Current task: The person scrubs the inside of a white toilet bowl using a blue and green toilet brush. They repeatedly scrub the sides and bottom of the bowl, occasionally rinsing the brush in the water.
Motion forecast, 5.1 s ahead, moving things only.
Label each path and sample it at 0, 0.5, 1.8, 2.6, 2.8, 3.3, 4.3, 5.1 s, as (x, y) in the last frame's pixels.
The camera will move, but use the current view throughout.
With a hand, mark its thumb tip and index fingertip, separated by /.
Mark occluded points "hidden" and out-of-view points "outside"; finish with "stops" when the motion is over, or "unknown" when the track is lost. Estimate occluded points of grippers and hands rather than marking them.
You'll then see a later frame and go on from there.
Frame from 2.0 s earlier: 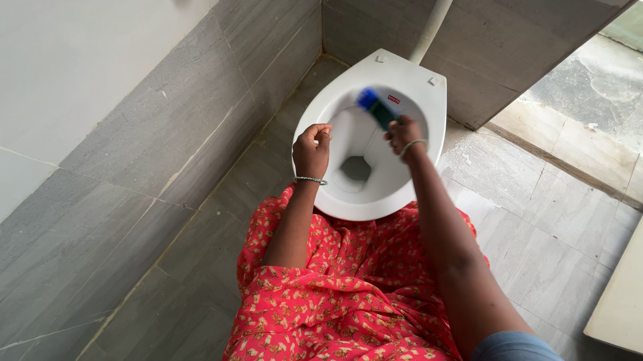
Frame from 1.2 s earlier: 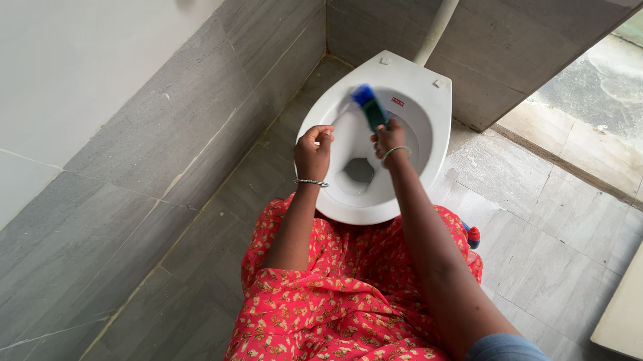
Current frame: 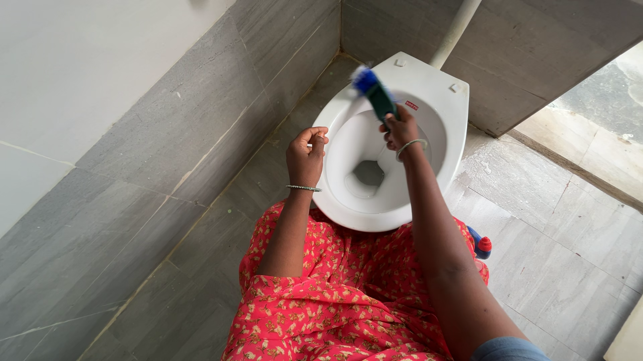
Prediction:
blue and green toilet brush: (377, 94) (336, 147) (446, 181) (439, 115) (433, 108) (380, 101) (373, 182) (385, 123)
left hand: (322, 132)/(326, 130) (284, 132)/(291, 128) (336, 134)/(341, 132) (332, 137)/(336, 136) (323, 138)/(327, 136) (314, 140)/(318, 137) (298, 139)/(301, 137) (306, 140)/(310, 138)
right hand: (388, 114)/(390, 102) (361, 154)/(354, 141) (476, 189)/(466, 175) (459, 130)/(460, 114) (450, 120)/(452, 108) (396, 116)/(398, 102) (397, 177)/(386, 169) (395, 133)/(396, 134)

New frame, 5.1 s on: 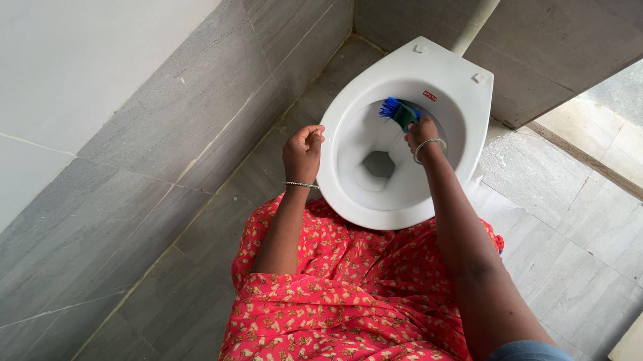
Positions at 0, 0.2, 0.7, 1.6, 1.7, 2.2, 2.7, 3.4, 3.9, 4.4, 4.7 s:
blue and green toilet brush: (401, 113) (388, 115) (368, 180) (415, 124) (412, 127) (399, 183) (403, 120) (364, 161) (373, 155) (385, 154) (373, 164)
left hand: (318, 131)/(322, 128) (323, 131)/(327, 129) (328, 131)/(331, 129) (334, 130)/(337, 128) (333, 130)/(337, 128) (335, 130)/(339, 128) (346, 129)/(350, 129) (345, 128)/(350, 127) (343, 128)/(348, 126) (342, 127)/(346, 126) (339, 124)/(343, 123)
right hand: (410, 125)/(412, 125) (393, 123)/(396, 124) (391, 181)/(377, 172) (426, 141)/(411, 133) (424, 143)/(409, 136) (433, 182)/(403, 171) (406, 142)/(416, 122) (384, 166)/(374, 150) (387, 162)/(384, 155) (395, 164)/(396, 166) (385, 167)/(383, 159)

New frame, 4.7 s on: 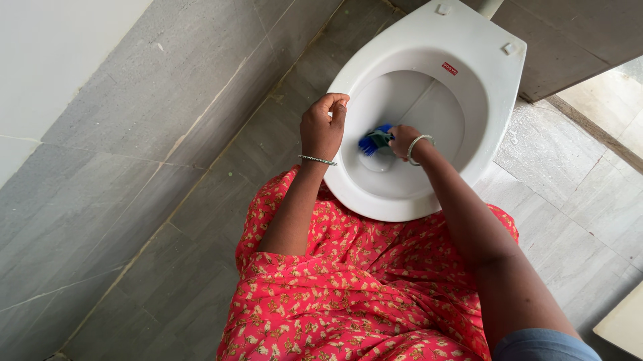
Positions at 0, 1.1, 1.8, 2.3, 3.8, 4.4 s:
blue and green toilet brush: (378, 139) (395, 148) (395, 136) (388, 144) (370, 151) (371, 144)
left hand: (343, 101)/(347, 98) (349, 100)/(354, 99) (349, 100)/(354, 98) (349, 100)/(354, 99) (368, 101)/(370, 101) (380, 103)/(383, 102)
right hand: (391, 143)/(388, 134) (422, 145)/(401, 142) (429, 144)/(402, 134) (424, 149)/(398, 136) (397, 153)/(384, 143) (385, 148)/(383, 149)

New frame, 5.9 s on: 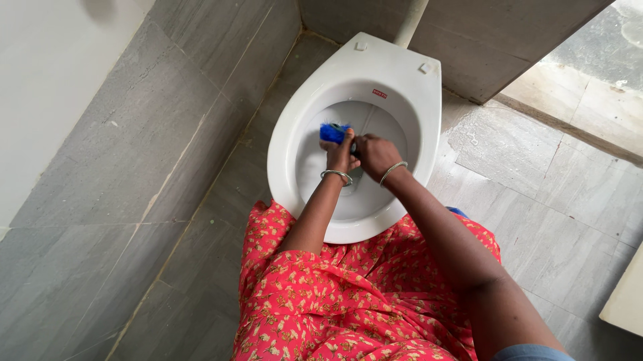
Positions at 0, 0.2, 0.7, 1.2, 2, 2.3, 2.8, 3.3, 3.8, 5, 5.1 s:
blue and green toilet brush: (340, 137) (342, 141) (367, 131) (363, 136) (369, 127) (366, 142) (372, 148) (379, 157) (385, 149) (374, 166) (370, 161)
left hand: (351, 129)/(326, 144) (348, 132)/(334, 146) (373, 135)/(361, 139) (372, 137)/(357, 139) (375, 135)/(351, 127) (372, 144)/(350, 139) (378, 150)/(360, 143) (382, 158)/(366, 152) (389, 151)/(373, 149) (377, 171)/(362, 158) (371, 175)/(352, 155)
right hand: (359, 152)/(356, 143) (354, 163)/(356, 155) (415, 124)/(444, 99) (414, 122)/(442, 97) stops

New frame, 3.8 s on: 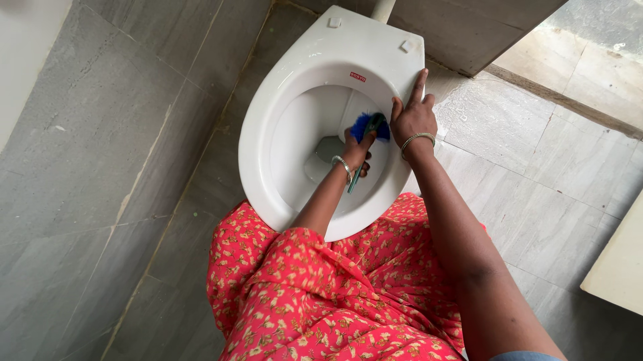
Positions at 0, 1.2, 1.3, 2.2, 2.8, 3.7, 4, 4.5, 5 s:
blue and green toilet brush: (370, 130) (357, 151) (353, 146) (351, 160) (337, 169) (329, 182) (320, 171) (330, 168) (334, 162)
left hand: (373, 133)/(356, 131) (360, 158)/(344, 142) (354, 163)/(333, 140) (351, 176)/(330, 151) (337, 184)/(323, 160) (323, 190)/(320, 168) (315, 186)/(309, 162) (328, 181)/(322, 157) (330, 176)/(322, 152)

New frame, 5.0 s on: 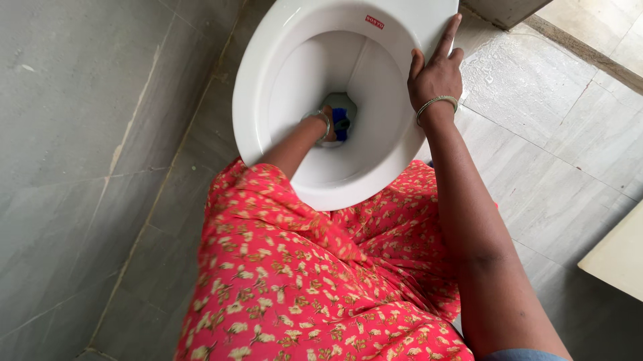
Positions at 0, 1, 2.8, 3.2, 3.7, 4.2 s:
blue and green toilet brush: (341, 124) (346, 140) (324, 94) (327, 84) (314, 84) (322, 79)
left hand: (335, 140)/(328, 113) (339, 154)/(334, 122) (321, 121)/(296, 86) (326, 113)/(301, 82) (318, 108)/(294, 83) (323, 106)/(294, 78)
right hand: (418, 54)/(465, 18) (414, 69)/(458, 36) unknown

